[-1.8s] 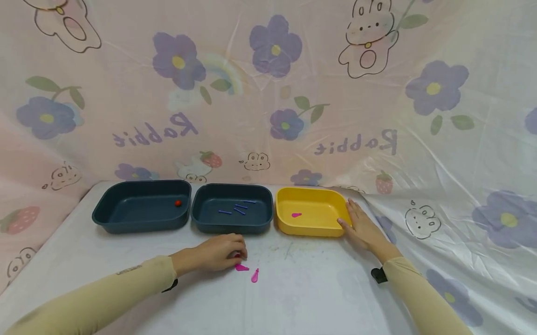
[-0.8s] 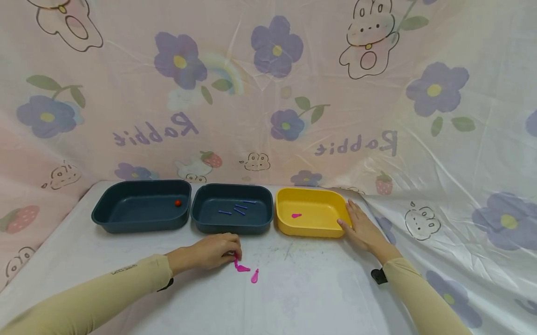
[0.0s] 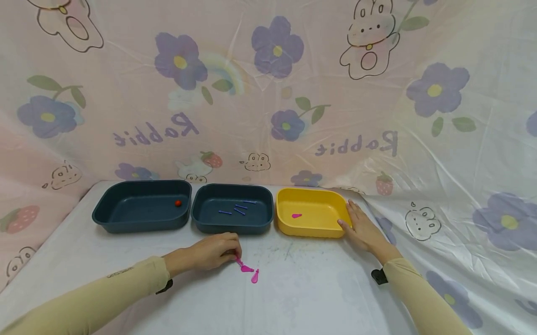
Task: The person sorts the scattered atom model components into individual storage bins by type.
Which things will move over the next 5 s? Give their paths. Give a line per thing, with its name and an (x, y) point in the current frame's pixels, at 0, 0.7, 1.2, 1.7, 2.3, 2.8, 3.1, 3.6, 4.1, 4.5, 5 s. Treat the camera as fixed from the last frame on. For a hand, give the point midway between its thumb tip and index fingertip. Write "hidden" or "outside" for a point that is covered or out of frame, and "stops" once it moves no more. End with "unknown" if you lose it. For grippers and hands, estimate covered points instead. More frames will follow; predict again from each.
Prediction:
pink teardrop-shaped model piece: (238, 261) (264, 236) (291, 216) (301, 213) (303, 209) (300, 218) stops
left hand: (239, 263) (263, 238) (288, 218) (302, 214) (306, 211) (306, 210) (305, 210) (298, 216) (281, 234) (260, 255) (247, 266)

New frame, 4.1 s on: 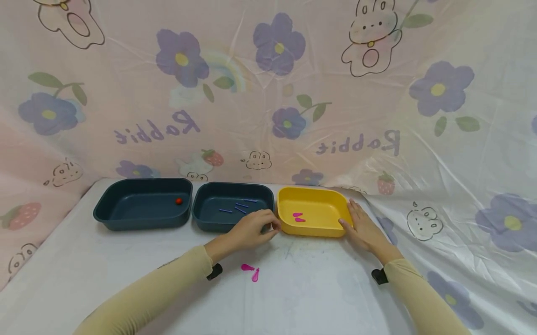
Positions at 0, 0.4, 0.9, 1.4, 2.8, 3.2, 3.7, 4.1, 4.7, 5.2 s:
pink teardrop-shaped model piece: (248, 267) (248, 267) (248, 267) (249, 269) (259, 261) (279, 242) (295, 222) (296, 207) (294, 197) (294, 199)
left hand: (281, 233) (260, 253) (246, 265) (248, 271) (258, 263) (278, 244) (295, 225) (297, 209) (296, 199) (296, 200)

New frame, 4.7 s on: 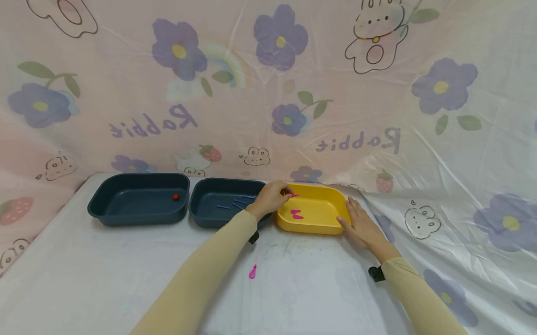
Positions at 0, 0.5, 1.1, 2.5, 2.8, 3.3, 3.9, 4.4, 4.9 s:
pink teardrop-shaped model piece: (293, 195) (292, 198) (284, 210) stops
pink teardrop-shaped model piece: (253, 272) (253, 272) (253, 272) (253, 272) (253, 272) (253, 274) (253, 268) (254, 267) (261, 258)
left hand: (294, 197) (294, 198) (293, 198) (263, 261) (258, 275) (257, 282) (255, 275) (254, 269) (261, 260)

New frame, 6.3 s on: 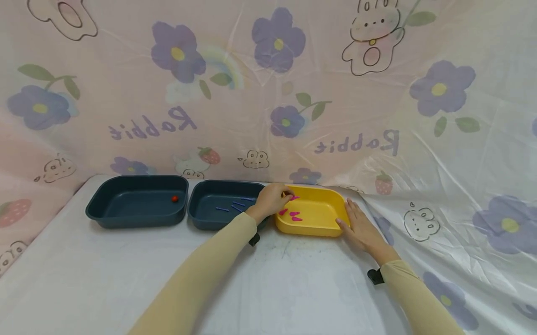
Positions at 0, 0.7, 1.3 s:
pink teardrop-shaped model piece: (293, 197) (292, 196) (282, 208)

